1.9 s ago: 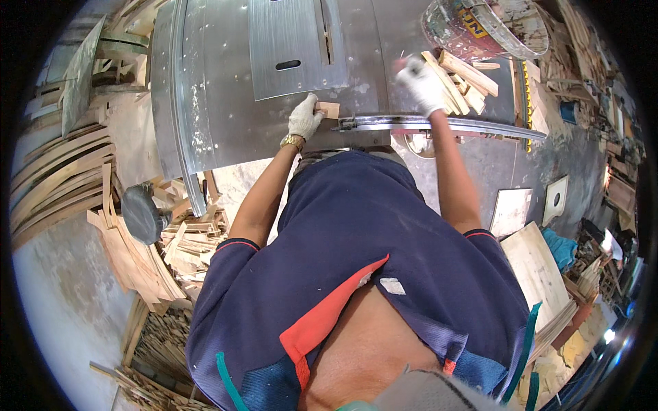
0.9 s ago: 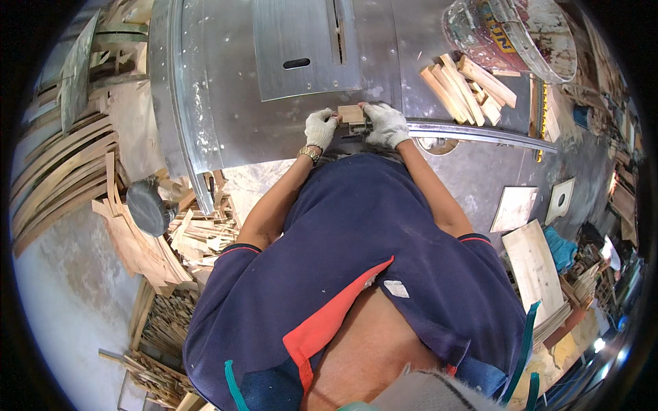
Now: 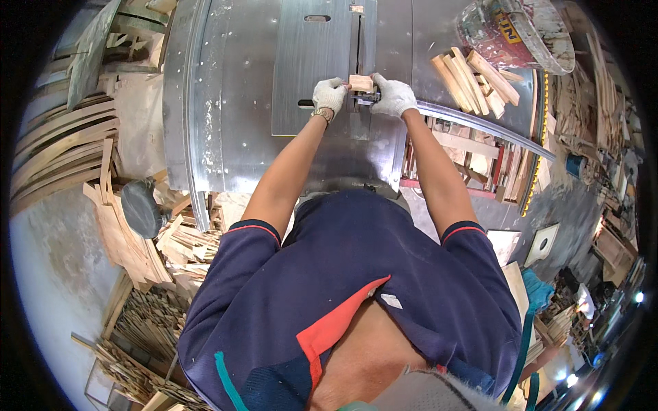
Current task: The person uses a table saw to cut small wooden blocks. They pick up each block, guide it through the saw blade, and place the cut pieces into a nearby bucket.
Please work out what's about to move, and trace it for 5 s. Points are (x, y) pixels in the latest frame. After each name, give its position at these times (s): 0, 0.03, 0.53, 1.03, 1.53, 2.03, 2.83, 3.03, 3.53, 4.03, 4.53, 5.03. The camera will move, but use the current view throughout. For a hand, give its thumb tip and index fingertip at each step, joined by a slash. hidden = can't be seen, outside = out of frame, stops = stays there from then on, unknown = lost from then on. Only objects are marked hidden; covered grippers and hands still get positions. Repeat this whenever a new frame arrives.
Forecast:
small pale wooden block: (361, 82) (361, 81) (361, 64) (360, 53) (358, 72) (350, 141) (393, 154) (417, 185) hidden hidden hidden hidden
small pinkish wooden block: (496, 104) (496, 104) (496, 104) (496, 104) (496, 104) (496, 104) (496, 104) (496, 104) (485, 158) (373, 147) (339, 141) (354, 155)
sliding saw carriage with metal fence: (460, 118) (459, 117) (464, 99) (465, 90) (459, 106) (457, 164) (453, 166) stops
left hand: (350, 87)/(344, 85) (350, 85)/(344, 83) (351, 66)/(344, 64) (348, 57)/(342, 55) (349, 76)/(341, 74) (339, 143)/(334, 142) (389, 161)/(382, 158) (389, 180)/(382, 170) (352, 160)/(347, 154) (324, 160)/(318, 153) (326, 138)/(333, 119) (343, 152)/(343, 138)
right hand: (376, 109)/(373, 78) (376, 107)/(373, 77) (377, 86)/(375, 60) (376, 75)/(373, 48) (374, 96)/(371, 69) (362, 153)/(363, 134) (400, 159)/(398, 151) (417, 186)/(413, 184) (476, 154)/(485, 144) (371, 132)/(368, 126) (384, 148)/(387, 144) (377, 164)/(377, 142)

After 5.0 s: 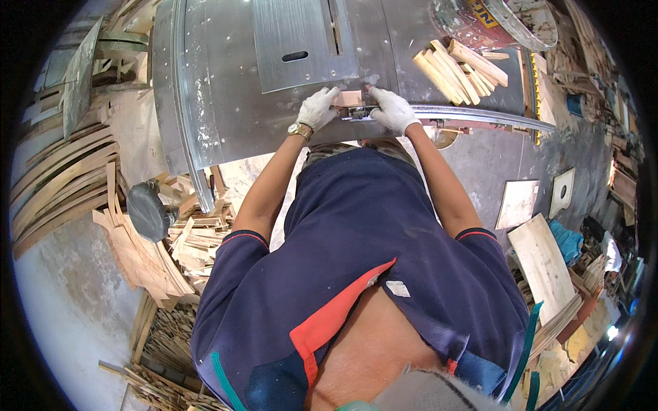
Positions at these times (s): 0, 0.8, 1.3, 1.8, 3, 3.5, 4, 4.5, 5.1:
small pinkish wooden block: (349, 99) (342, 87) (334, 42) (331, 22) (346, 101) (343, 93) (357, 85) (370, 83) (372, 86)
sliding saw carriage with metal fence: (452, 113) (449, 103) (444, 61) (439, 40) (453, 112) (458, 115) stops
left hand: (338, 107)/(336, 94) (327, 90)/(324, 89) (322, 46)/(317, 46) (319, 25)/(313, 25) (331, 99)/(329, 97) (327, 95)/(329, 94) (344, 83)/(348, 78) (353, 85)/(350, 70) (353, 86)/(352, 72)
right hand: (375, 110)/(371, 90) (365, 105)/(355, 76) (358, 60)/(349, 35) (354, 35)/(346, 14) (363, 108)/(359, 89) (358, 85)/(355, 80) (363, 89)/(363, 77) (367, 97)/(373, 65) (368, 99)/(377, 64)

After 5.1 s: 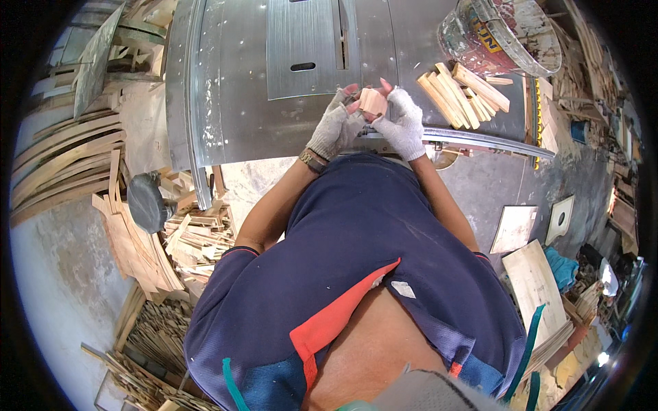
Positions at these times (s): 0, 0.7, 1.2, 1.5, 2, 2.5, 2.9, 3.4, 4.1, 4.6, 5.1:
small pinkish wooden block: (373, 102) (373, 101) (369, 104) (380, 119) hidden hidden hidden hidden hidden hidden hidden
small orange-brown wooden block: hidden hidden hidden hidden hidden (470, 92) (347, 100) (335, 102) (348, 120) (346, 93) (344, 53)
sliding saw carriage with metal fence: (459, 137) (459, 137) (459, 137) (459, 137) (459, 137) (459, 137) (459, 137) (459, 137) (451, 141) (451, 113) (451, 73)
left hand: (355, 101)/(356, 87) (352, 101)/(355, 86) (355, 97)/(363, 89) (363, 106)/(372, 106) (355, 103)/(358, 103) (281, 124)/(285, 122) (294, 122)/(295, 118) (327, 104)/(319, 94) (333, 121)/(331, 118) (331, 95)/(329, 97) (329, 58)/(326, 59)
right hand: (368, 114)/(379, 81) (367, 115)/(379, 81) (503, 38)/(526, 37) (386, 127)/(387, 119) (473, 134)/(479, 132) (474, 102)/(477, 97) (367, 92)/(367, 87) (383, 127)/(377, 111) (372, 141)/(362, 110) (371, 114)/(361, 84) (367, 72)/(359, 47)

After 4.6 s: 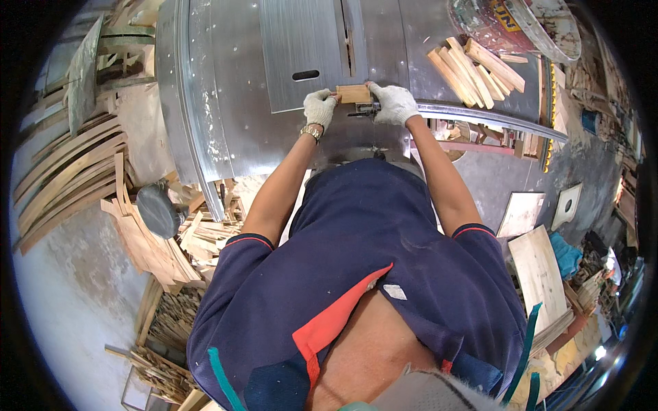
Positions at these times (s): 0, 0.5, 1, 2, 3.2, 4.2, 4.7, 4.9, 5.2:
small orange-brown wooden block: (354, 94) (349, 50) (346, 35) (349, 52) (360, 105) (370, 107) (373, 112) (451, 90) hidden
sliding saw carriage with metal fence: (463, 113) (464, 72) (460, 54) (462, 72) (467, 141) stops
left hand: (337, 96)/(335, 96) (333, 54)/(330, 55) (331, 38)/(328, 39) (335, 54)/(331, 56) (345, 107)/(349, 101) (353, 112)/(354, 104) (354, 115)/(356, 105) (343, 113)/(347, 99) (319, 115)/(323, 104)
right hand: (381, 118)/(369, 85) (376, 72)/(365, 43) (373, 54)/(362, 27) (377, 73)/(366, 43) (373, 102)/(369, 98) (362, 122)/(378, 106) (372, 128)/(385, 106) (434, 96)/(472, 84) (563, 116)/(560, 122)

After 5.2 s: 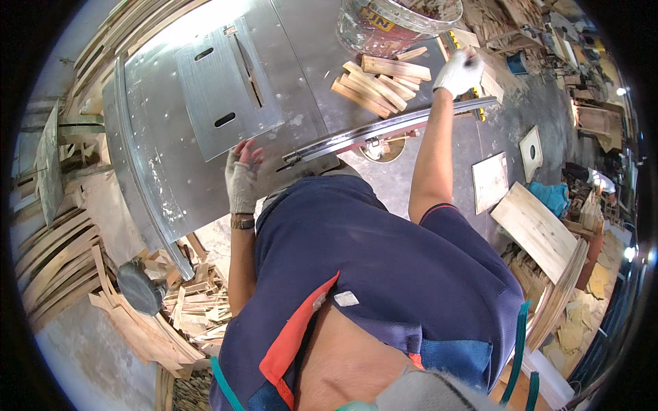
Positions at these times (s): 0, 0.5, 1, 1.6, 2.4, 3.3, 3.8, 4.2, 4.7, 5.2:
longer tan wooden block: (397, 87) (397, 87) (397, 87) (395, 98) (261, 149) (272, 150) (261, 125) (247, 91) (239, 66) (237, 60)
sliding saw carriage with metal fence: (391, 124) (391, 124) (391, 124) (391, 124) (391, 124) (386, 128) (379, 107) (365, 74) (353, 50) (351, 44)
short thin wooden strip: hidden (416, 98) (405, 97) (404, 96) stops
left hand: (242, 149)/(245, 140) (230, 160)/(233, 151) (224, 170)/(230, 162) (227, 186)/(230, 180) (261, 165)/(244, 148) (267, 166)/(263, 150) (259, 145)/(254, 132) (248, 113)/(241, 102) (240, 91)/(233, 80) (238, 87)/(231, 76)
right hand: (460, 50)/(461, 57) (414, 92)/(416, 91) (399, 97)/(408, 90) (401, 110)/(409, 105) (290, 136)/(286, 128) (310, 161)/(294, 134) (304, 141)/(288, 117) (289, 107)/(275, 86) (280, 81)/(266, 63) (276, 76)/(264, 59)

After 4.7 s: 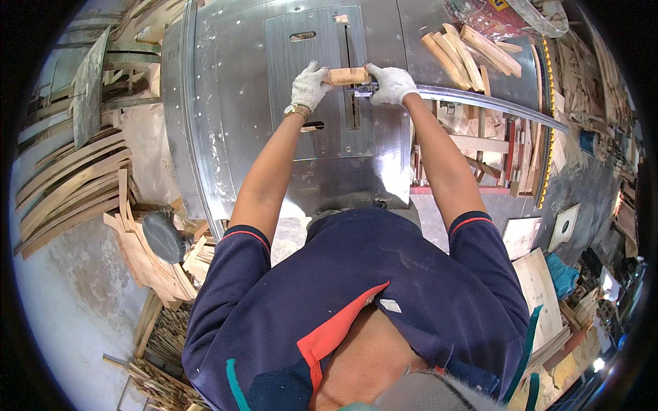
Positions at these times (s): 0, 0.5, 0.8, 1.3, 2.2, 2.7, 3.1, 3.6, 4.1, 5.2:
longer tan wooden block: (347, 76) (346, 70) (348, 103) (348, 160) (359, 160) (358, 150) (355, 112) (353, 81) (352, 65) (358, 167)
sliding saw carriage with metal fence: (463, 97) (464, 89) (467, 124) (467, 188) (462, 177) (463, 167) (464, 133) (463, 102) (464, 86) (462, 183)
left hand: (330, 86)/(326, 70) (329, 80)/(325, 65) (330, 112)/(327, 98) (334, 166)/(334, 149) (344, 164)/(338, 155) (342, 152)/(340, 150) (341, 114)/(337, 114) (338, 83)/(336, 84) (337, 67)/(335, 69) (345, 166)/(341, 165)
right hand: (378, 96)/(368, 67) (376, 89)/(367, 61) (374, 125)/(370, 99) (372, 153)/(373, 146) (377, 184)/(372, 152) (378, 175)/(373, 142) (377, 136)/(371, 105) (377, 103)/(370, 75) (375, 87)/(369, 58) (374, 185)/(373, 160)

